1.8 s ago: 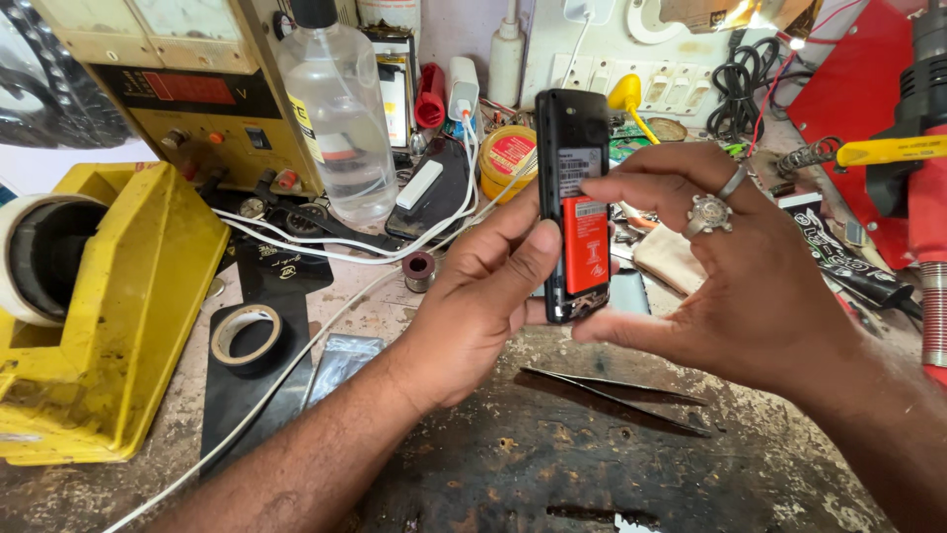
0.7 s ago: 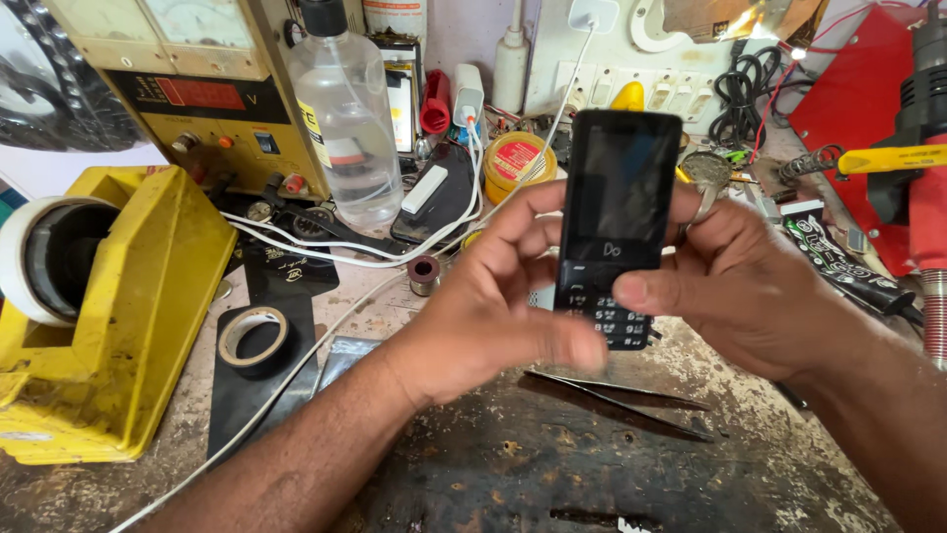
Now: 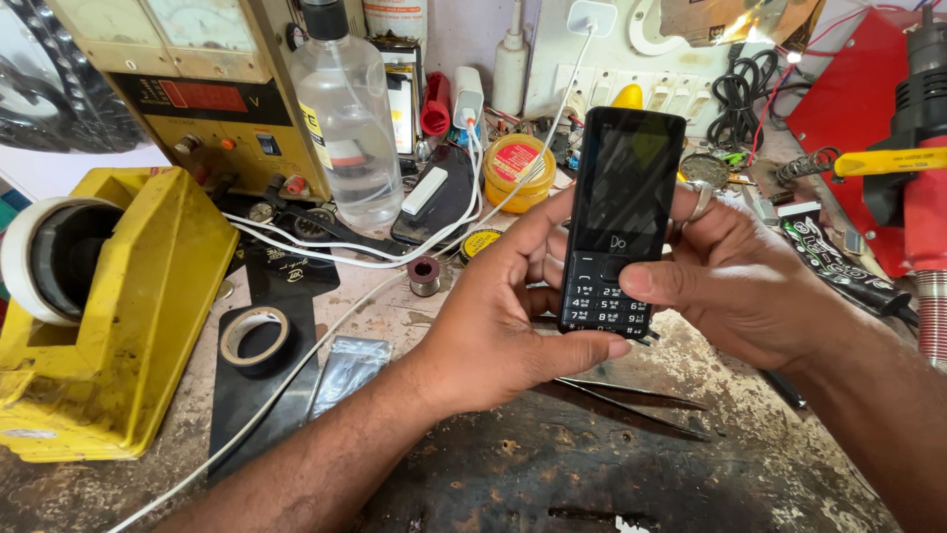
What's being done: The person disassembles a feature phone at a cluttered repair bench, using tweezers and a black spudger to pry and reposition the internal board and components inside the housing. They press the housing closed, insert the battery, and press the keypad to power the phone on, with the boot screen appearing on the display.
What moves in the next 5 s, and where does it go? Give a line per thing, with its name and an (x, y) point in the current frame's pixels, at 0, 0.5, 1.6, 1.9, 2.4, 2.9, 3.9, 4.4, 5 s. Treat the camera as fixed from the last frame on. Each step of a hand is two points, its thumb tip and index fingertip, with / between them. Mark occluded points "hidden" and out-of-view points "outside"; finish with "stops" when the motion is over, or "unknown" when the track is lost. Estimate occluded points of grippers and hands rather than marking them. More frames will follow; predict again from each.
black feature phone: (620, 224) (617, 224) (605, 221) (602, 214) (601, 217) (631, 272) (624, 269) (618, 287) (620, 281)
left hand: (613, 352)/(588, 179) (612, 360)/(591, 183) (592, 338)/(577, 200) (590, 333)/(578, 197) (586, 334)/(579, 203) (621, 377)/(613, 251) (617, 371)/(609, 244) (610, 391)/(608, 270) (612, 384)/(605, 266)
right hand: (636, 284)/(604, 224) (638, 276)/(604, 225) (640, 239)/(676, 122) (638, 283)/(670, 98) (628, 282)/(662, 112) (661, 324)/(688, 185) (654, 323)/(684, 183) (646, 341)/(671, 194) (651, 334)/(676, 188)

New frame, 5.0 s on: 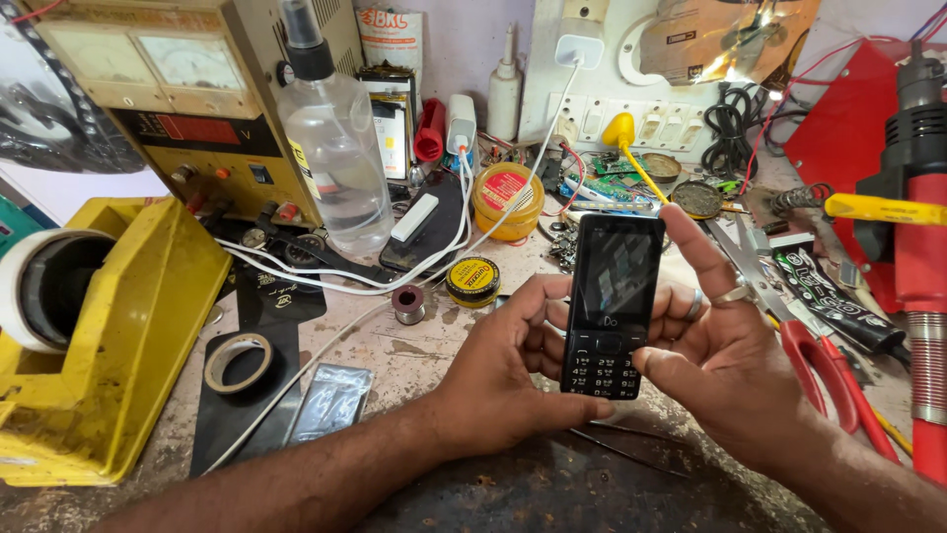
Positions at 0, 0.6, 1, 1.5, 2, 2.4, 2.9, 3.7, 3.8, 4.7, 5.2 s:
left hand: (601, 414)/(596, 293) (603, 421)/(596, 303) (601, 426)/(595, 303) (601, 428)/(593, 310) (602, 427)/(593, 308) (603, 428)/(593, 309) (603, 426)/(593, 309) (601, 421)/(589, 310) stops
right hand: (643, 363)/(668, 216) (648, 375)/(673, 226) (649, 374)/(672, 224) (642, 378)/(668, 223) (646, 378)/(670, 222) (646, 380)/(668, 223) (645, 377)/(667, 223) (631, 378)/(666, 219) stops

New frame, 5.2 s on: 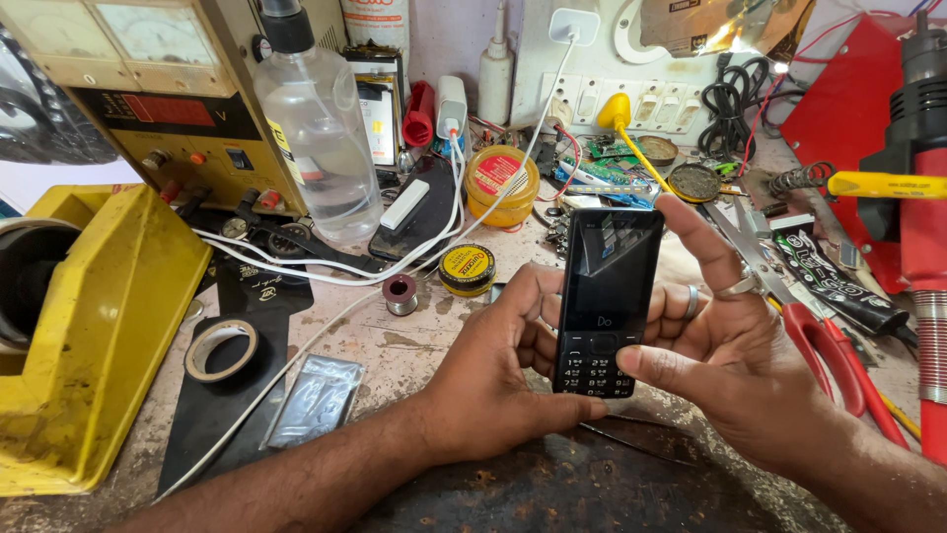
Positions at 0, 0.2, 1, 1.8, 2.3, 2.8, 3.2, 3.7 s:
left hand: (596, 416)/(582, 303) (599, 414)/(587, 303) (597, 412)/(586, 297) (597, 411)/(586, 295) (598, 409)/(583, 299) (597, 413)/(587, 301) (599, 422)/(592, 301) (600, 421)/(550, 214)
right hand: (630, 368)/(663, 207) (627, 368)/(661, 205) (625, 368)/(661, 204) (627, 365)/(659, 204) (628, 367)/(653, 201) (653, 325)/(663, 209) stops

